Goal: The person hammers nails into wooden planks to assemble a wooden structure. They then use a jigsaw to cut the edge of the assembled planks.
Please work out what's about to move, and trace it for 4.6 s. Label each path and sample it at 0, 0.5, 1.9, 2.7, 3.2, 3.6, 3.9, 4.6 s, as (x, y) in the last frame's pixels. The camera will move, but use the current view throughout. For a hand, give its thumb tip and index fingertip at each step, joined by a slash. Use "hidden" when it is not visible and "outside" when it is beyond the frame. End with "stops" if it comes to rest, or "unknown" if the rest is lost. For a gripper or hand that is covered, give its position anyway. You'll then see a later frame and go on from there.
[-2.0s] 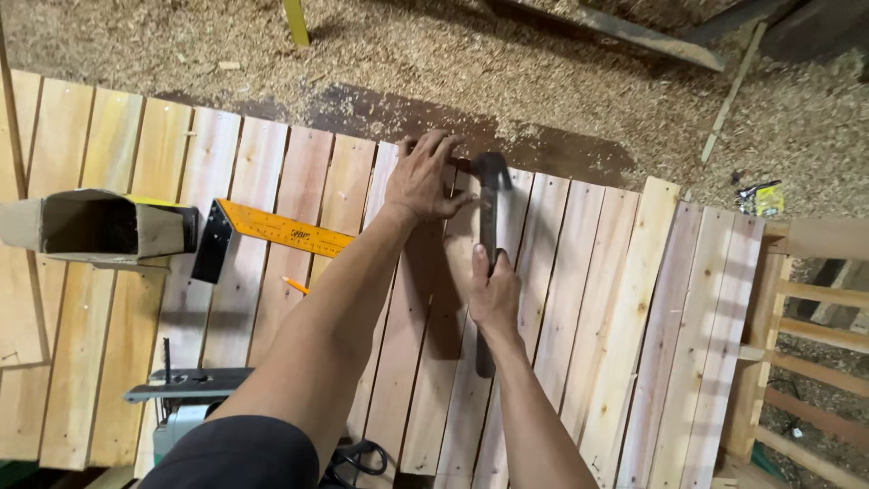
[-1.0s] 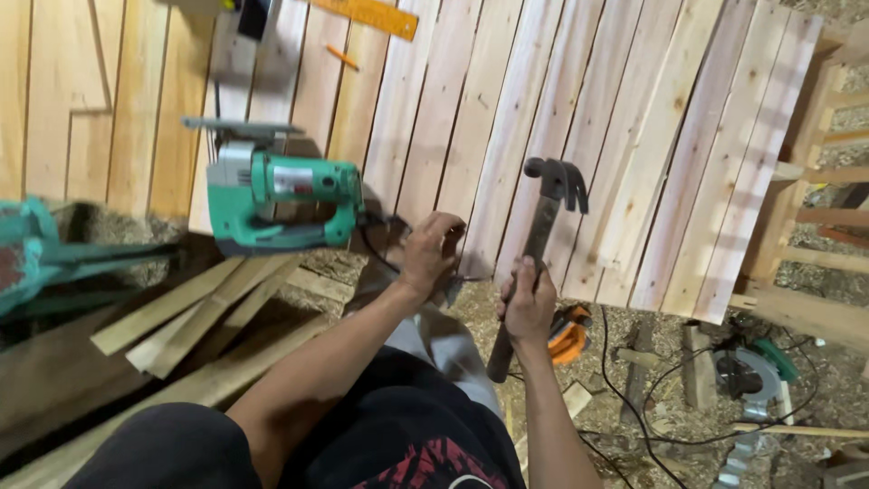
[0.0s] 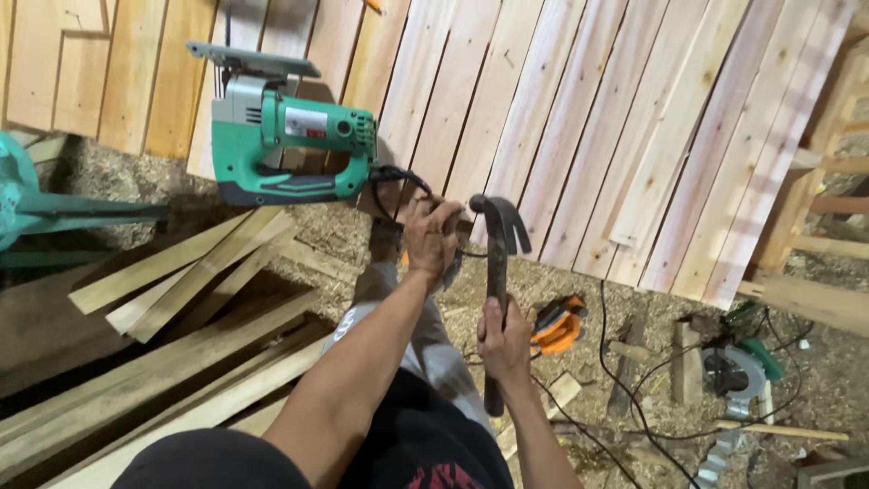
claw hammer: (497, 288) (497, 306) (534, 374) (518, 323) (573, 164) (533, 140) (569, 108) (513, 118)
left hand: (456, 214)/(459, 208) (465, 233)/(457, 209) (458, 291)/(464, 268) (463, 264)/(466, 226) (434, 11)/outside outside (481, 115)/(454, 3) (476, 97)/outside
right hand: (493, 299)/(484, 314) (493, 309)/(487, 327) (509, 393)/(511, 369) (508, 326)/(503, 334) (555, 187)/(536, 203) (522, 161)/(506, 183) (538, 144)/(518, 159) (504, 130)/(504, 148)

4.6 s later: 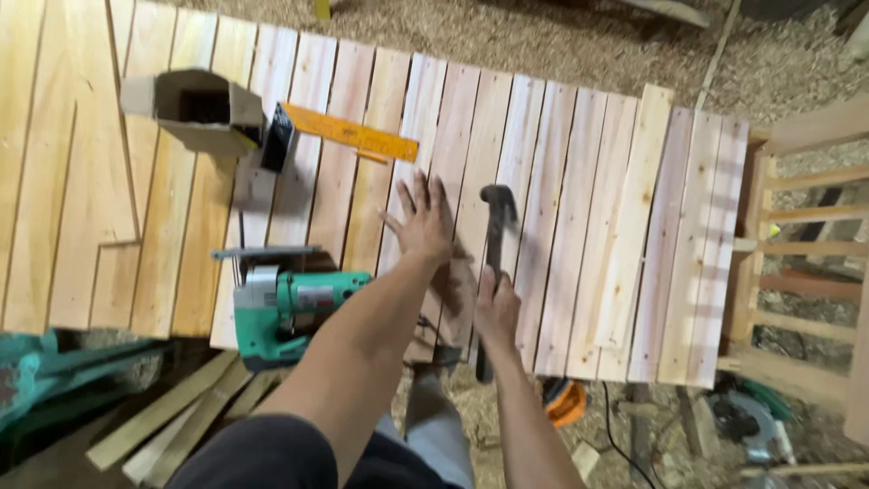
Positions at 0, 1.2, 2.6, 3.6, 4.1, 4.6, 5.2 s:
claw hammer: (492, 269) (585, 326) (585, 326) (585, 326) (585, 326) (585, 326) hidden
pale notched wooden plank: (634, 217) (598, 213) (686, 248) (681, 251) (688, 260) (688, 256) (684, 286)
left hand: (458, 243)/(430, 168) (643, 279)/(624, 237) (732, 318)/(733, 271) (735, 196)/(744, 156) (760, 201)/(750, 136) (736, 195)/(751, 134) (682, 395)/(698, 358)
right hand: (486, 273)/(487, 280) (637, 336)/(644, 326) (699, 366)/(697, 368) (710, 356)/(708, 365) (687, 362)/(695, 376) (682, 363)/(698, 382) (742, 366)/(758, 379)

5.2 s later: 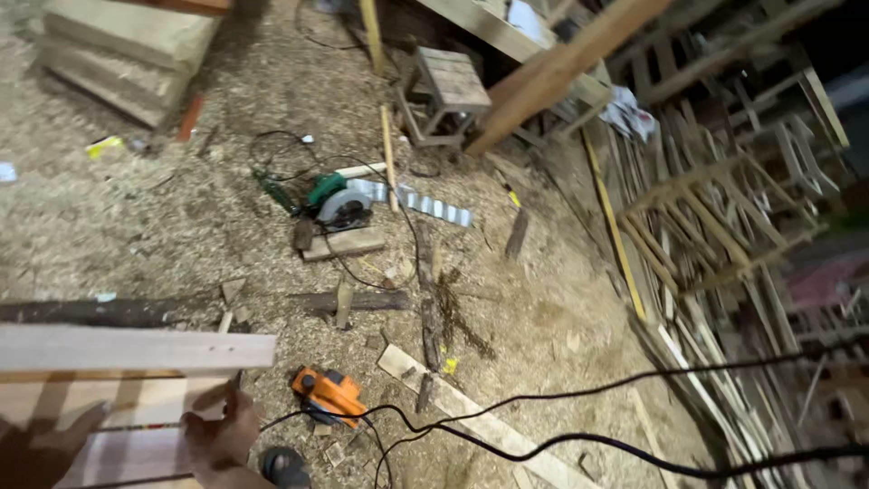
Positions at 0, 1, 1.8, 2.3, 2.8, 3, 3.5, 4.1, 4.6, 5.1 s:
pale notched wooden plank: (95, 403) outside outside outside outside outside outside stops
left hand: (274, 390)/(226, 365) (111, 384)/(15, 373) (141, 410)/(17, 390) (138, 405)/outside (136, 408)/(2, 390) (133, 405)/(6, 393) (124, 400)/(40, 383) outside outside outside
right hand: (206, 378)/(233, 342) outside outside (300, 465)/(303, 458) (297, 463)/(303, 448) (304, 447)/(307, 439) (304, 437)/(316, 428) (103, 454)/(135, 452) outside/(37, 405) (3, 414)/(63, 405)

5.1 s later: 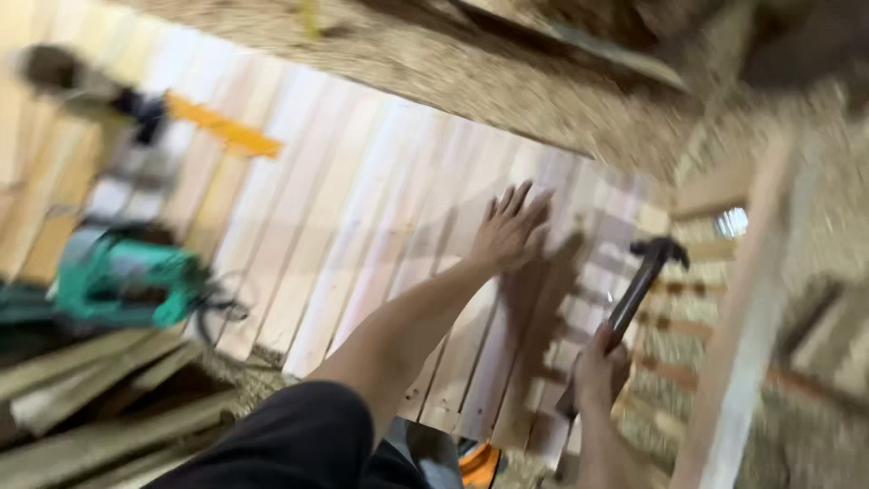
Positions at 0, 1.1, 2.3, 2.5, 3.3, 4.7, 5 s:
claw hammer: (621, 315) (360, 217) (354, 203) (363, 213) (363, 228) (620, 319) (655, 273)
left hand: (543, 228)/(545, 188) (180, 121)/(177, 110) (131, 75)/(135, 77) (138, 84)/(139, 82) (105, 53)/(102, 58) (640, 199)/(643, 199) (641, 193)/(647, 195)
right hand: (602, 324)/(590, 342) (357, 232)/(375, 213) (336, 209)/(350, 196) (356, 224)/(372, 201) (348, 221)/(359, 216) (613, 301)/(605, 308) (647, 265)/(643, 268)

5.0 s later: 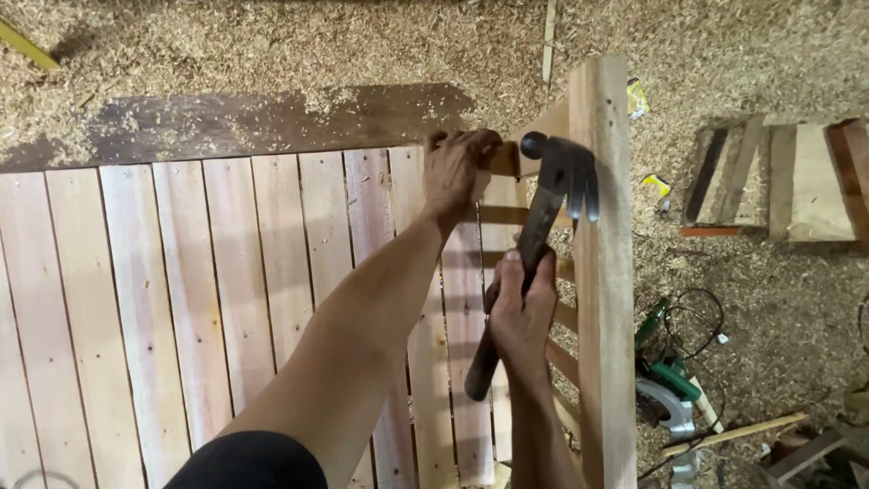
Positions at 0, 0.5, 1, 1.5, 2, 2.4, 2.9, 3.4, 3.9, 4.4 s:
claw hammer: (523, 258) (515, 244) (515, 237) (542, 235) (512, 225) (480, 221) (193, 341) (42, 406) outside outside
left hand: (492, 143)/(499, 142) (494, 148)/(501, 147) (474, 155)/(481, 98) (466, 131)/(460, 87) (464, 133)/(457, 86) (289, 225)/(251, 189) (2, 333)/outside outside outside outside
right hand: (511, 254)/(511, 254) (505, 226)/(508, 230) (506, 221)/(507, 229) (517, 225)/(511, 231) (507, 207)/(520, 209) (457, 211)/(455, 228) (100, 360)/(119, 374) outside outside outside

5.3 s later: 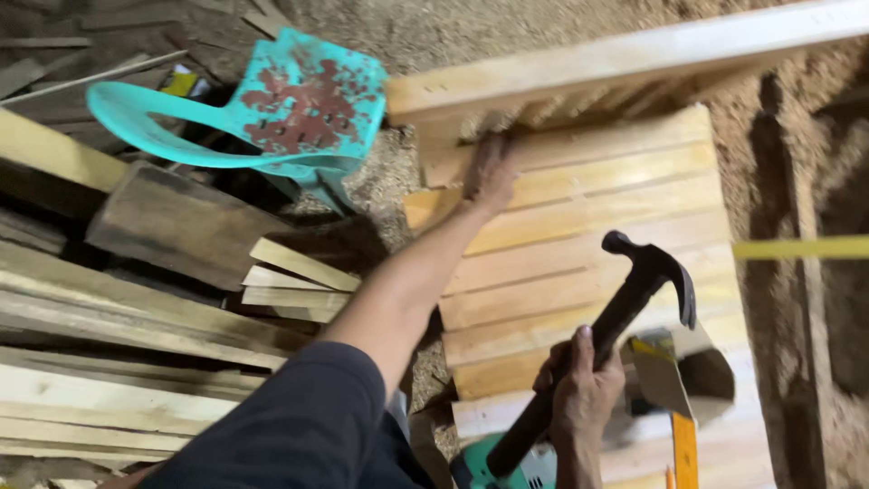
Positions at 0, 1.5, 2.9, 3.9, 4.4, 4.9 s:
claw hammer: (591, 350) (556, 286) stops
left hand: (522, 167)/(522, 127) (513, 174)/(517, 141) (513, 174)/(533, 137) (507, 179)/(526, 145) stops
right hand: (587, 327)/(577, 343) (581, 241)/(599, 238) (699, 117)/(701, 115) (690, 126)/(700, 120) (690, 120)/(690, 119) (599, 218)/(613, 219)

